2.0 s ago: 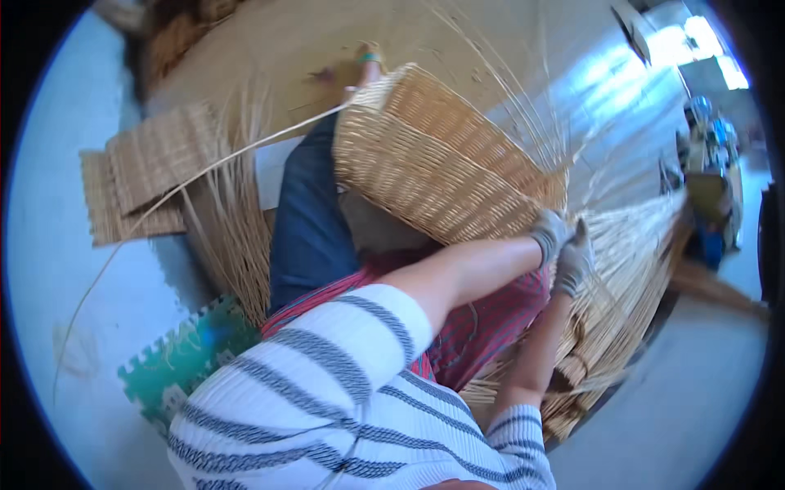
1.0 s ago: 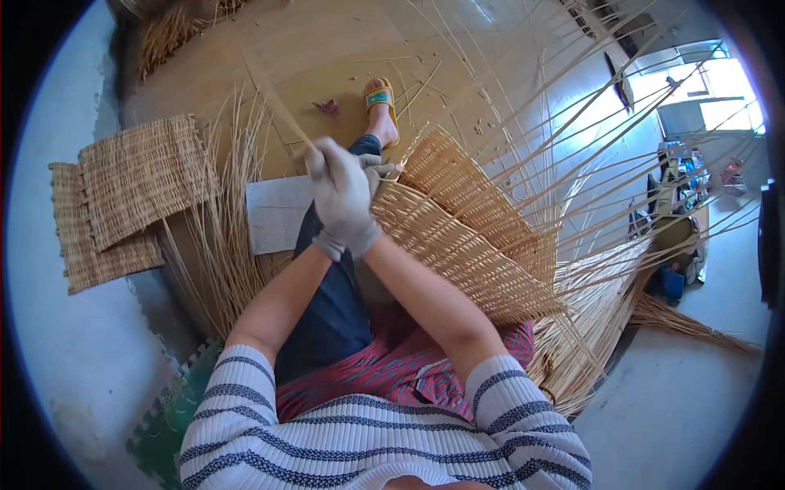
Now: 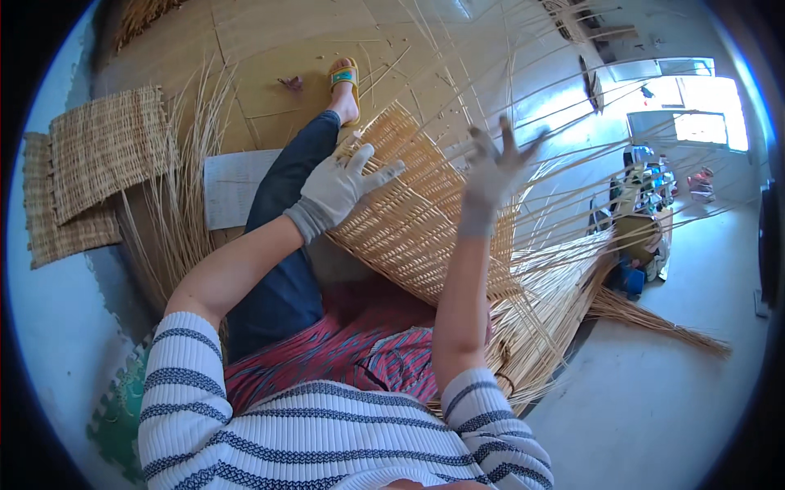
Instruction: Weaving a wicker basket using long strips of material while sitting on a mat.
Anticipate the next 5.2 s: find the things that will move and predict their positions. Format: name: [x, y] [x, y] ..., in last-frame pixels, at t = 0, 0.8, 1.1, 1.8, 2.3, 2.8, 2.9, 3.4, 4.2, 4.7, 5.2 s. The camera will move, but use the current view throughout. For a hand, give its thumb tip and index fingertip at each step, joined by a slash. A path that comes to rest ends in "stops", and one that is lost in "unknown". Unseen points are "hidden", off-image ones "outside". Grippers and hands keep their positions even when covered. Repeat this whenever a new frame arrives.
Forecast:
woven wicker basket: [417, 208] [422, 212] [425, 220] [443, 230] [453, 243] [468, 243] [464, 241] [461, 241] [441, 233] [434, 223] [491, 251]
long wicker strip: [491, 153] [475, 242] [430, 266] hidden hidden hidden hidden hidden hidden hidden hidden
left hand: [358, 185]/[399, 167] [368, 180]/[392, 169] [412, 178]/[392, 174] [433, 258]/[471, 239] [486, 274]/[502, 265] [495, 266]/[496, 264] [495, 266]/[497, 264] [491, 263]/[493, 259] [482, 263]/[495, 257] [479, 253]/[480, 245] [520, 217]/[529, 203]
right hand: [487, 141]/[535, 133] [475, 228]/[487, 214] [453, 269]/[448, 258] [495, 249]/[517, 243] [498, 279]/[505, 280] [507, 278]/[519, 279] [505, 274]/[516, 273] [507, 268]/[512, 264] [506, 262]/[499, 263] [457, 291]/[475, 280] [519, 321]/[515, 298]

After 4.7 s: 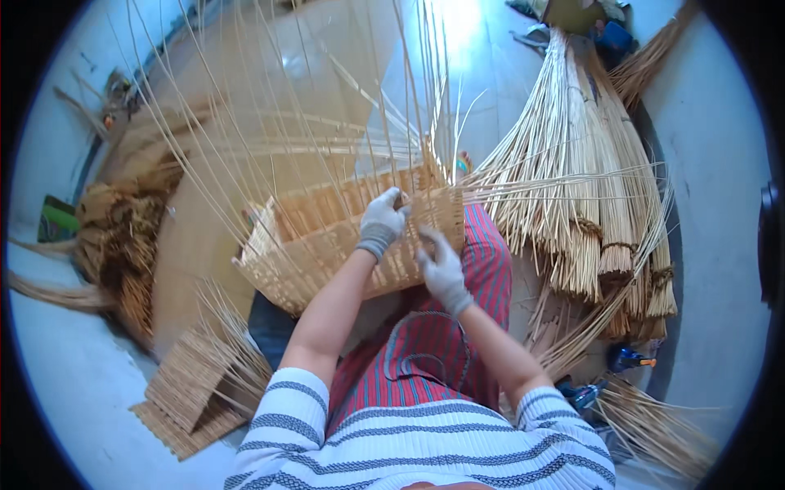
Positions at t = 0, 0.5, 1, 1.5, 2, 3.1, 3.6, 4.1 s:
woven wicker basket: [350, 235] [351, 219] [330, 171] [322, 180] [318, 194] [340, 210] [345, 235] [331, 259]
left hand: [409, 208]/[404, 203] [312, 188]/[306, 174] [304, 219]/[264, 203] [301, 230]/[268, 214] [309, 239]/[274, 221] [308, 281]/[271, 265] [310, 304]/[274, 293] [215, 253]/[226, 240]
right hand: [421, 253]/[426, 230] [486, 215]/[455, 206] [354, 284]/[344, 258] [420, 295]/[415, 284] [411, 306]/[406, 297] [410, 204]/[435, 170] [405, 253]/[421, 227] [418, 224]/[426, 193]

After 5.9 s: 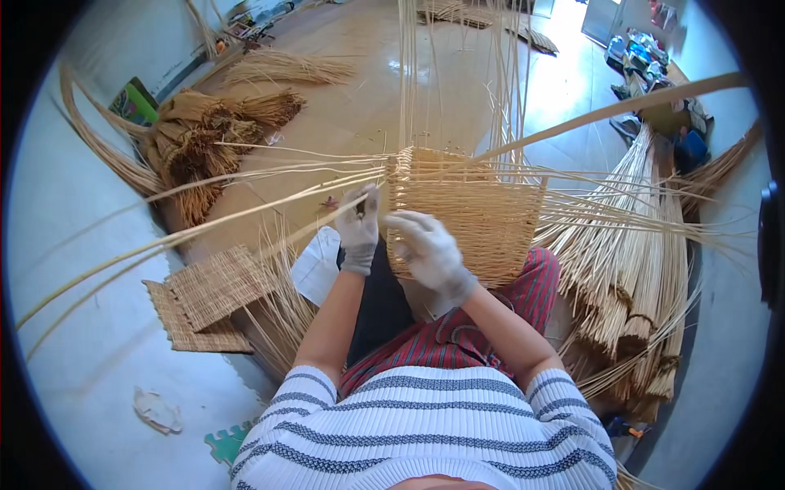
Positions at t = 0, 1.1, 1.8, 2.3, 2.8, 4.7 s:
left hand: [374, 199]/[372, 193] [395, 204]/[377, 194] [420, 190]/[404, 162] [410, 177]/[402, 162] [413, 199]/[397, 188] [386, 249]/[382, 218]
right hand: [401, 248]/[394, 223] [493, 198]/[490, 192] [481, 204]/[478, 195] [426, 111]/[434, 100] [520, 206]/[520, 199] [398, 155]/[438, 158]

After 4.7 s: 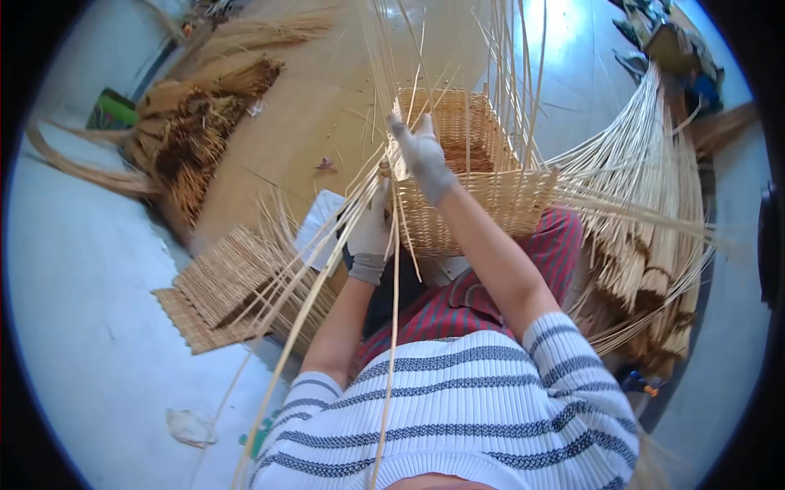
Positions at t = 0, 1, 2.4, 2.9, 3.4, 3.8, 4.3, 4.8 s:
woven wicker basket: [469, 171] [470, 180] [447, 178] [451, 175] [454, 171] stops
left hand: [389, 218]/[380, 185] [385, 185]/[388, 204] [449, 190]/[450, 153] [479, 191]/[498, 161] [509, 203]/[520, 180] [375, 211]/[369, 193] [395, 185]/[401, 162] [417, 183]/[396, 160]
right hand: [387, 116]/[434, 111] [366, 108]/[386, 77] [546, 183]/[548, 175] [584, 171]/[581, 165] [569, 172]/[570, 156] [401, 248]/[392, 232] [433, 256]/[428, 252] [497, 198]/[491, 188]

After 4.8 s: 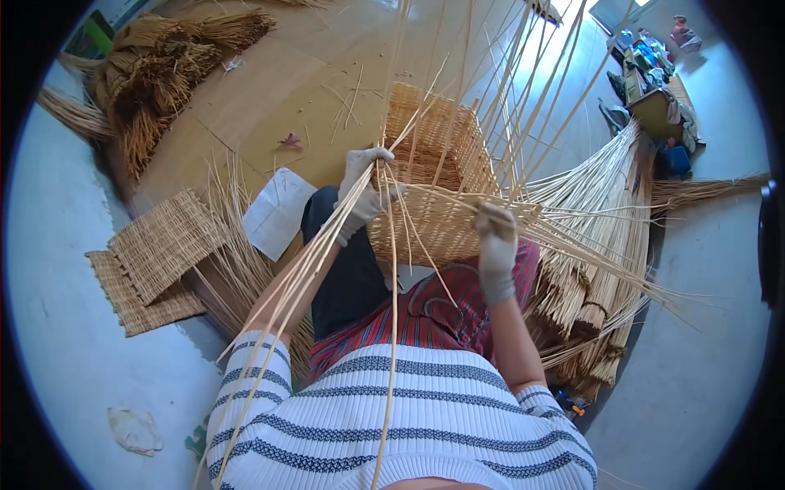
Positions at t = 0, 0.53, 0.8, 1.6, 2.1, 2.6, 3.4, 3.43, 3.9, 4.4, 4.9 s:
left hand: [404, 189]/[389, 160] [399, 174]/[377, 146] [377, 187]/[367, 171] [453, 169]/[443, 171] [485, 183]/[472, 184] [502, 218]/[513, 198] [360, 194]/[369, 162] [361, 192]/[371, 162] [367, 196]/[368, 165] [406, 213]/[408, 171] [426, 207]/[442, 175]
right hand: [482, 222]/[480, 212] [432, 117]/[459, 73] [500, 211]/[501, 202] [523, 209]/[515, 199] [543, 158]/[571, 137] [548, 207]/[548, 203] [386, 109]/[434, 121] [387, 113]/[440, 122] [395, 127]/[421, 98] [481, 175]/[480, 164] [508, 195]/[511, 187]

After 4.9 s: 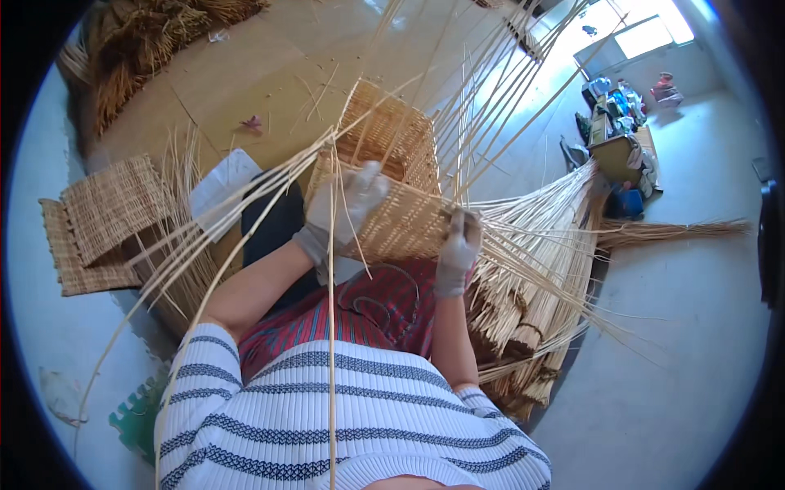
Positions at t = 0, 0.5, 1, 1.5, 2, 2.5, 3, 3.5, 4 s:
left hand: [371, 203]/[393, 173] [433, 218]/[463, 203] [460, 228]/[468, 208] [498, 182]/[508, 166] [309, 182]/[301, 169] [327, 168]/[338, 148] [351, 171]/[340, 148] [346, 163]/[335, 137] [331, 156]/[321, 131]
right hand: [454, 203]/[458, 196] [504, 218]/[508, 210] [467, 239]/[483, 211] [475, 205]/[486, 201] [392, 215]/[395, 198] [348, 244]/[345, 231] [415, 216]/[413, 210] [418, 131]/[464, 104] [362, 143]/[407, 101]

